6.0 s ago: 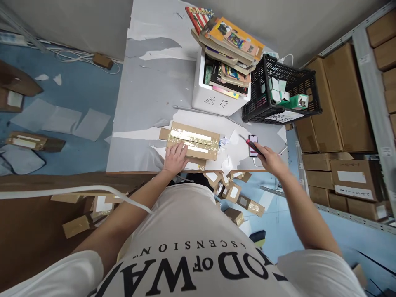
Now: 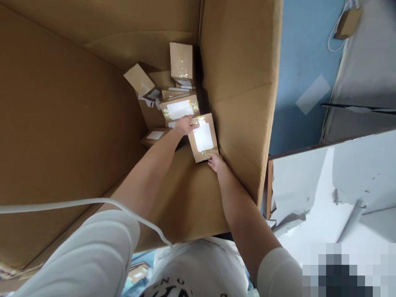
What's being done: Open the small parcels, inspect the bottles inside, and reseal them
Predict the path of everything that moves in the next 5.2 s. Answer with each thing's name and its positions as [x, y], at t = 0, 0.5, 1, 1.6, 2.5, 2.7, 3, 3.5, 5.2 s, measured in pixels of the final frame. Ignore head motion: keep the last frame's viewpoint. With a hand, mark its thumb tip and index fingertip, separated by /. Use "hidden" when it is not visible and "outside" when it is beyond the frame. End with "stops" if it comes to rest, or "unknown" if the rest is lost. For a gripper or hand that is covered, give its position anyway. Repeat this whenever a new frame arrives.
taped cardboard parcel with white label: [203, 137] [185, 125] [179, 118] [155, 148] outside outside outside outside [314, 261]
left hand: [198, 127]/[194, 119] [166, 129]/[159, 124] [165, 127]/[160, 119] [126, 174]/[116, 140] unknown
right hand: [206, 152]/[208, 152] [200, 132]/[217, 123] [195, 121]/[201, 112] [200, 165]/[208, 135] outside outside outside outside [289, 281]/[291, 268]

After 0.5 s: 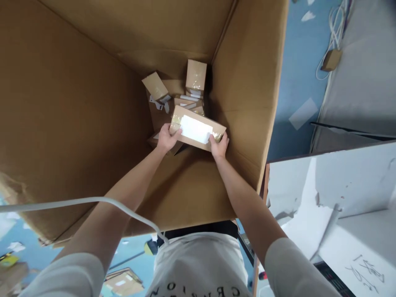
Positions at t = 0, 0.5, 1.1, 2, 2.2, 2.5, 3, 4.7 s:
taped cardboard parcel with white label: [197, 129] [191, 122] [184, 144] outside outside outside [322, 288] [299, 256]
left hand: [181, 130]/[174, 126] [178, 129]/[173, 121] [161, 162]/[153, 135] outside/[247, 284] outside/[300, 281] outside/[313, 282] [323, 290]/[317, 258] [288, 249]/[290, 238]
right hand: [209, 135]/[223, 130] [205, 126]/[210, 119] [218, 159]/[222, 138] outside outside outside outside/[311, 293] [278, 275]/[279, 265]

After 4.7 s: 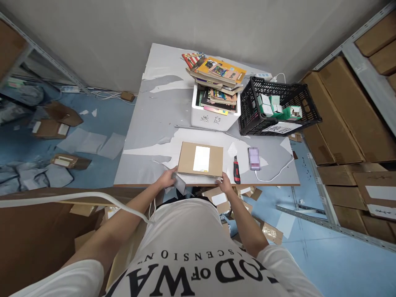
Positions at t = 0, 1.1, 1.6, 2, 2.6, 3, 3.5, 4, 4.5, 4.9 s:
red and black utility knife: [236, 171] [236, 171] [236, 171] [236, 171] [236, 171] [236, 171] [235, 165] [217, 161] [196, 157] [197, 157]
left hand: [178, 177]/[182, 168] [175, 164]/[176, 163] [179, 164]/[180, 165] [182, 158]/[180, 167] [182, 181]/[182, 177] [184, 162]/[181, 159] [184, 163]/[178, 158] [192, 174]/[197, 166] stops
right hand: [216, 178]/[218, 170] [224, 169]/[221, 166] [219, 169]/[219, 170] [218, 163]/[219, 169] [215, 182]/[216, 173] [222, 164]/[222, 168] [227, 165]/[227, 167] unknown

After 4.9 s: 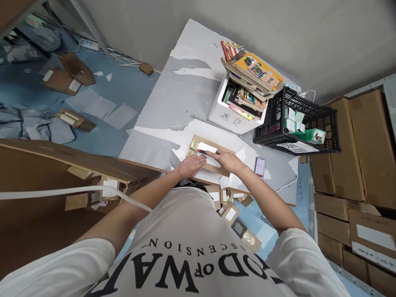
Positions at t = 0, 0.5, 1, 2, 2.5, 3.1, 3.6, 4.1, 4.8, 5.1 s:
red and black utility knife: [207, 153] [209, 154] [228, 162] [254, 177] [243, 177] [242, 179] [242, 188] [254, 184] [246, 152] [236, 140]
left hand: [201, 168]/[207, 162] [202, 168]/[207, 162] [202, 168]/[207, 163] [204, 171]/[209, 165] [206, 174]/[213, 146] [207, 174]/[213, 146] [207, 173]/[213, 145] [211, 163]/[211, 141] [196, 151]/[192, 149] [198, 167]/[192, 168]
right hand: [221, 160]/[206, 151] [222, 160]/[207, 151] [238, 166]/[224, 159] [258, 187]/[254, 175] [243, 184]/[243, 177] [244, 186]/[243, 178] [245, 198]/[242, 187] [252, 190]/[249, 187] [244, 153]/[243, 155] [234, 140]/[235, 142]

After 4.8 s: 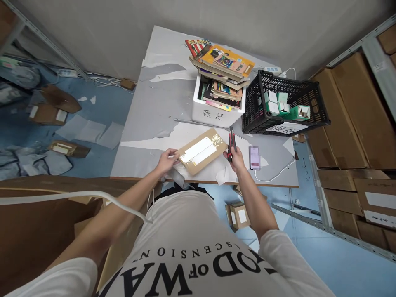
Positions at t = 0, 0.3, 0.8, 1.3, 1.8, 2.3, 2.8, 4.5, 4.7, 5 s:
red and black utility knife: [231, 144] [218, 133] [225, 142] [220, 175] [229, 144] [234, 161] [232, 167] [234, 179] [229, 180] [229, 184]
left hand: [182, 154]/[179, 152] [185, 169]/[182, 171] [188, 168]/[182, 166] [196, 134]/[195, 132] [178, 153]/[177, 152] [187, 159]/[186, 142] unknown
right hand: [230, 146]/[230, 147] [218, 134]/[220, 136] [224, 149]/[223, 149] [218, 180]/[217, 179] [228, 148]/[229, 148] [232, 166]/[232, 164] [231, 174]/[233, 164] [236, 186]/[241, 179] [229, 186]/[234, 179] [227, 189]/[232, 183]

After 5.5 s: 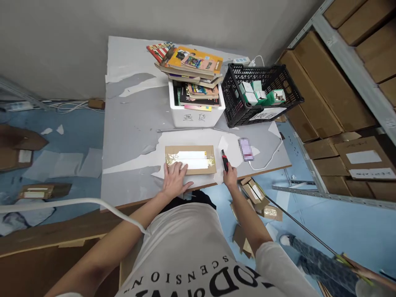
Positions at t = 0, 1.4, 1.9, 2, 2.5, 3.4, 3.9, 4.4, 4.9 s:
left hand: [193, 182]/[189, 165] [196, 175]/[192, 160] [196, 175]/[190, 162] [195, 175]/[190, 165] [195, 176]/[192, 160] [174, 175]/[175, 149] [174, 173]/[174, 152] [176, 174]/[175, 156] [180, 165]/[187, 153]
right hand: [225, 170]/[229, 162] [192, 146]/[189, 146] [186, 154]/[177, 148] [178, 155]/[171, 150] [179, 139]/[178, 131] [167, 174]/[171, 157] [168, 170]/[169, 163] [213, 177]/[206, 164] [210, 174]/[202, 164]

